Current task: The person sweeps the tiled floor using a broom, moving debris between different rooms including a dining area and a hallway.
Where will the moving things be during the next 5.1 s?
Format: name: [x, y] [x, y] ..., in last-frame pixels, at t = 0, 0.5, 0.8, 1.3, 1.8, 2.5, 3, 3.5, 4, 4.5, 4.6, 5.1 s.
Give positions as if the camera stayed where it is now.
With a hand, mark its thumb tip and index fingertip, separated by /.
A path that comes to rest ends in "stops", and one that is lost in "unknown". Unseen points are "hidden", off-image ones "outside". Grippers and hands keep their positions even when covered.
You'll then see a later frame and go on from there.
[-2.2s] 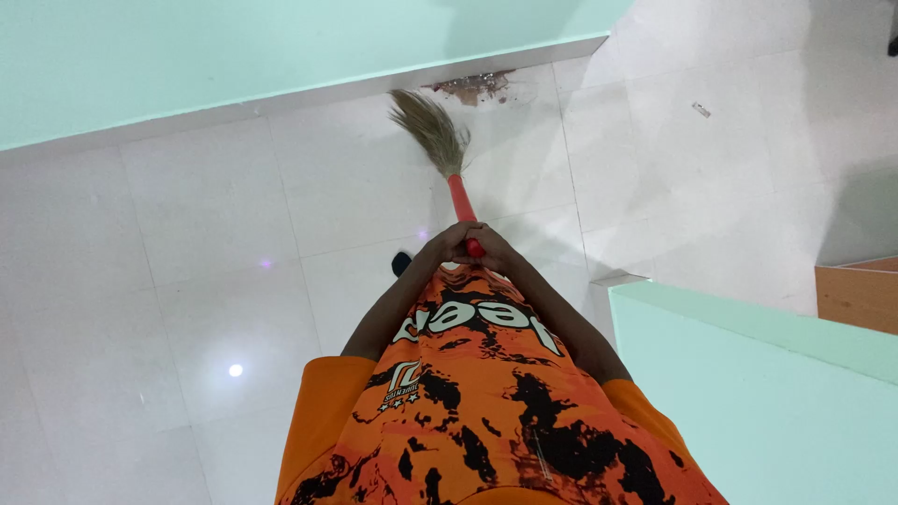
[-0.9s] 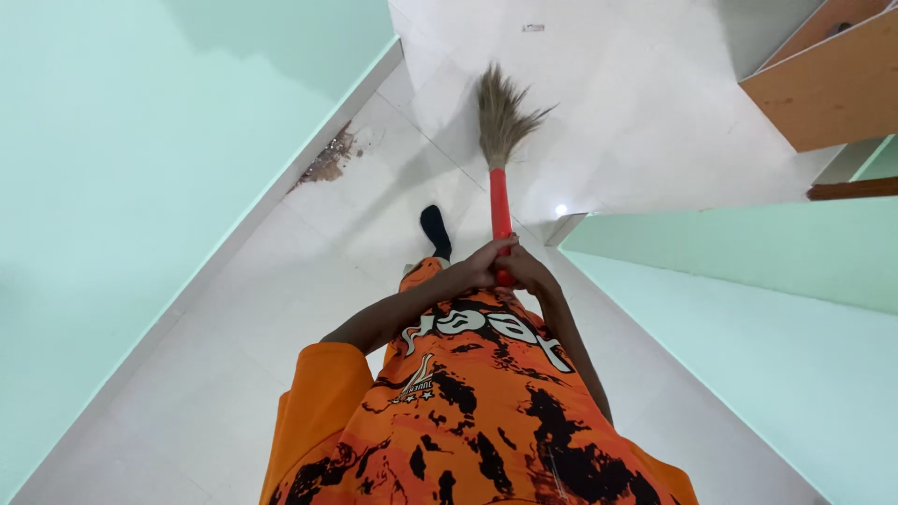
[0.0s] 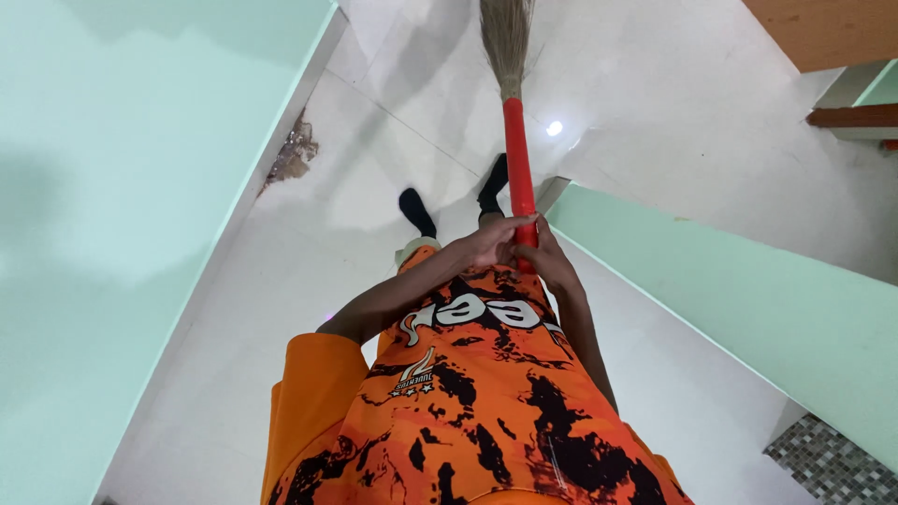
grass broom with red handle: [514, 119] [535, 86] [593, 35] outside outside outside outside outside outside outside outside outside
left hand: [529, 217]/[540, 233] [563, 134]/[574, 149] [642, 124]/[644, 150] [702, 11]/[694, 38] outside outside outside outside outside outside outside outside
right hand: [514, 249]/[526, 215] [565, 157]/[563, 148] [629, 145]/[619, 123] [696, 7]/outside outside outside outside outside outside outside outside outside

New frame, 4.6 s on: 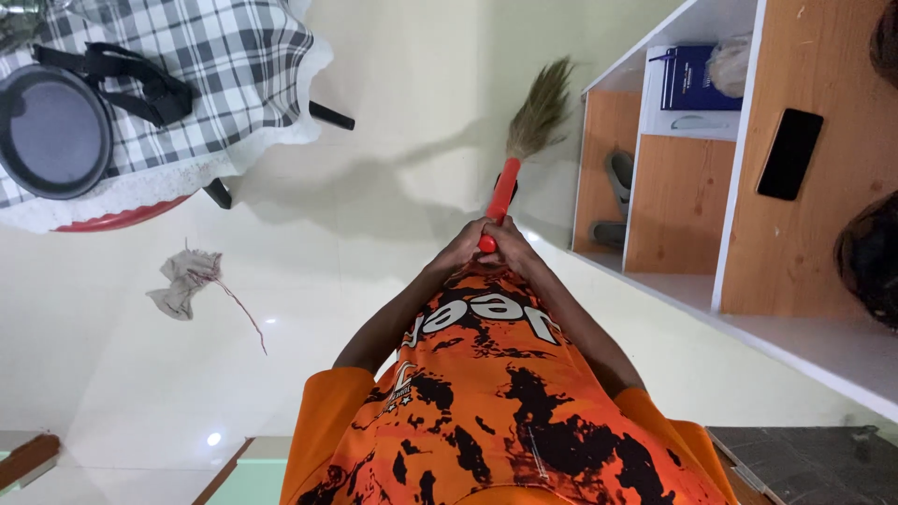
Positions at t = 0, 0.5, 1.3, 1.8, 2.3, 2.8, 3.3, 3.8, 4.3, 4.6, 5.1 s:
grass broom with red handle: [515, 159] [525, 48] outside outside outside outside outside outside outside outside outside
left hand: [490, 219]/[500, 231] [528, 121]/[537, 142] outside outside outside outside outside outside outside outside outside
right hand: [485, 226]/[492, 217] [520, 137]/[522, 129] outside outside outside outside outside outside outside outside outside

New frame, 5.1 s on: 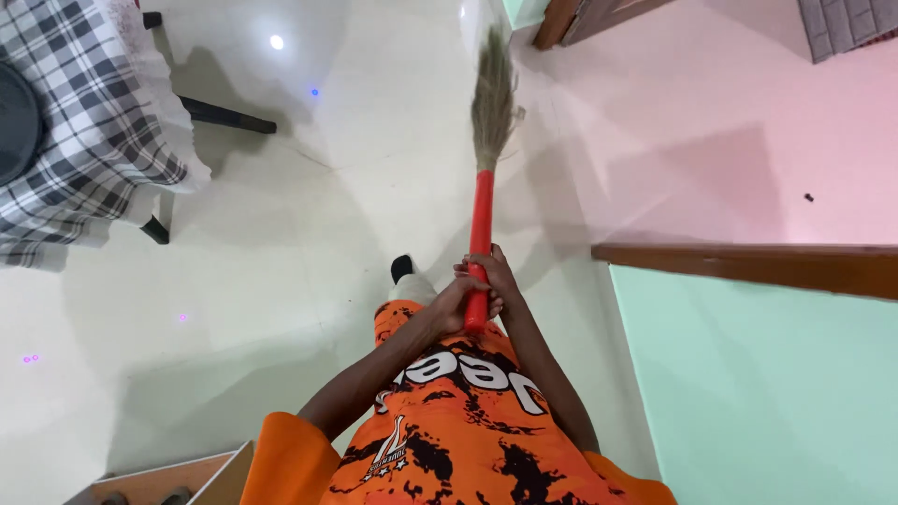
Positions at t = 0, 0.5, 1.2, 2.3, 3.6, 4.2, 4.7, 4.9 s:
grass broom with red handle: [485, 178] [454, 206] [264, 190] [211, 184] [23, 376] [25, 361] outside outside
left hand: [486, 287]/[491, 290] [475, 250]/[475, 250] [329, 216]/[332, 216] [253, 180]/[256, 181] [99, 344]/[109, 339] [22, 328]/[36, 319] outside outside
right hand: [473, 255]/[479, 248] [445, 239]/[448, 245] [304, 224]/[309, 211] [239, 209]/[243, 191] [87, 368]/[88, 350] [53, 351]/[71, 344] outside outside

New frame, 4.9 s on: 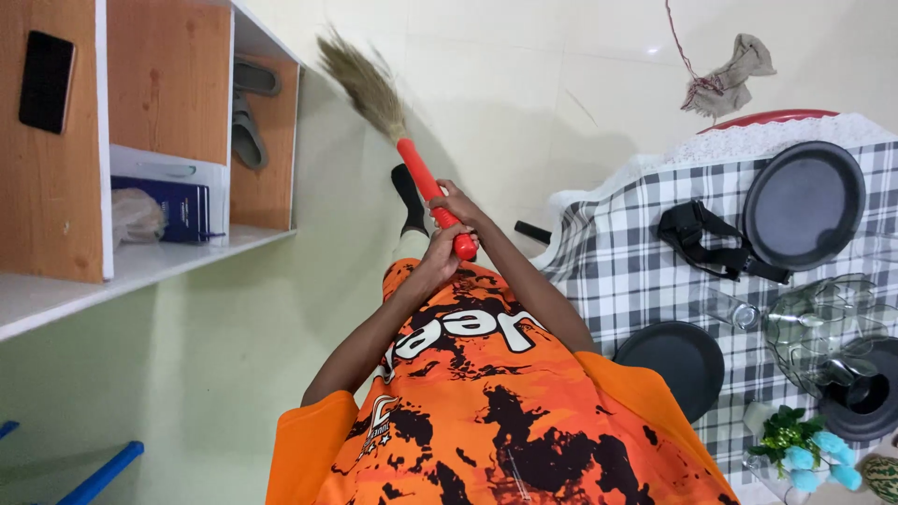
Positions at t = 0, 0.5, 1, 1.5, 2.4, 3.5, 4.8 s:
grass broom with red handle: [406, 146] [514, 56] [528, 98] outside outside outside outside
left hand: [466, 225]/[468, 224] [472, 161]/[477, 163] [469, 114]/[467, 118] outside/[490, 7] outside outside outside
right hand: [429, 204]/[434, 182] [475, 121]/[497, 117] [472, 100]/[487, 112] outside outside outside outside

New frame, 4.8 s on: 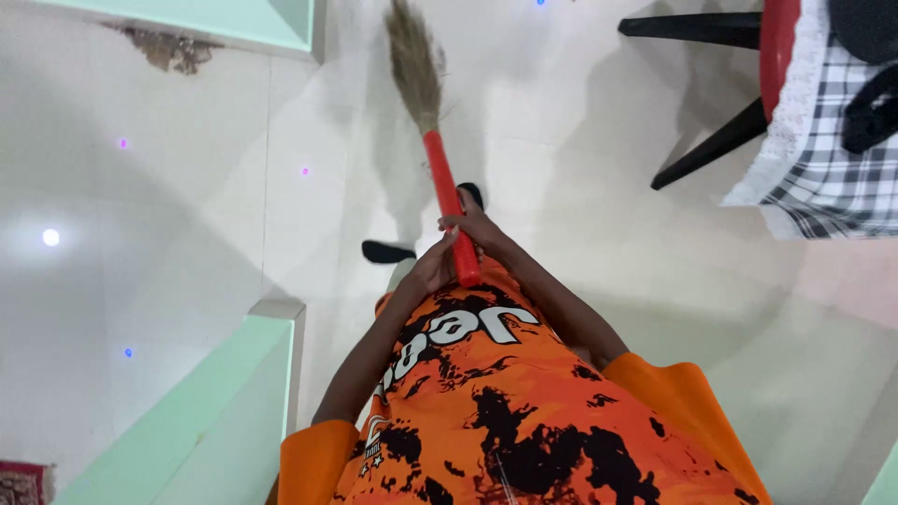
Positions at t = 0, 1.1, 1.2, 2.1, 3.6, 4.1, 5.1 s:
grass broom with red handle: [434, 140] [273, 216] [292, 203] outside [105, 104] [150, 195] [192, 195]
left hand: [451, 231]/[471, 236] [341, 290]/[360, 276] [354, 285]/[372, 271] [363, 58]/[382, 66] [219, 170]/[231, 169] [182, 188]/[195, 184] [233, 188]/[251, 181]
right hand: [441, 221]/[450, 190] [320, 272]/[326, 243] [333, 267]/[343, 237] [349, 38]/[367, 33] [186, 176]/[185, 151] [168, 209]/[177, 214] [225, 217]/[217, 210]

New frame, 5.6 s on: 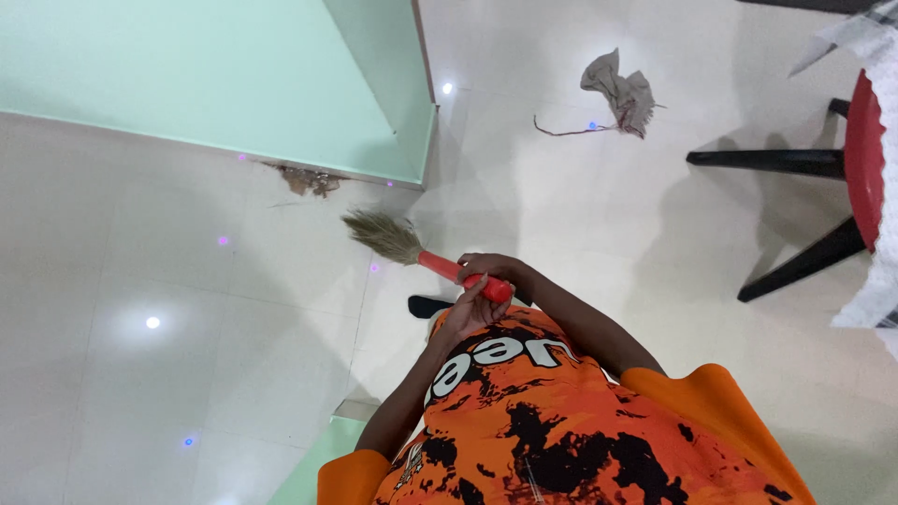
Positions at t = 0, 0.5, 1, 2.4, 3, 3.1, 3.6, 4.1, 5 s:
grass broom with red handle: [424, 258] [601, 221] [695, 143] outside outside outside outside outside outside
left hand: [481, 276]/[505, 283] [636, 271]/[646, 285] [672, 232]/[675, 239] outside/[675, 5] outside outside outside outside outside
right hand: [459, 279]/[460, 270] [607, 258]/[601, 256] [664, 198]/[667, 193] outside outside outside outside outside outside

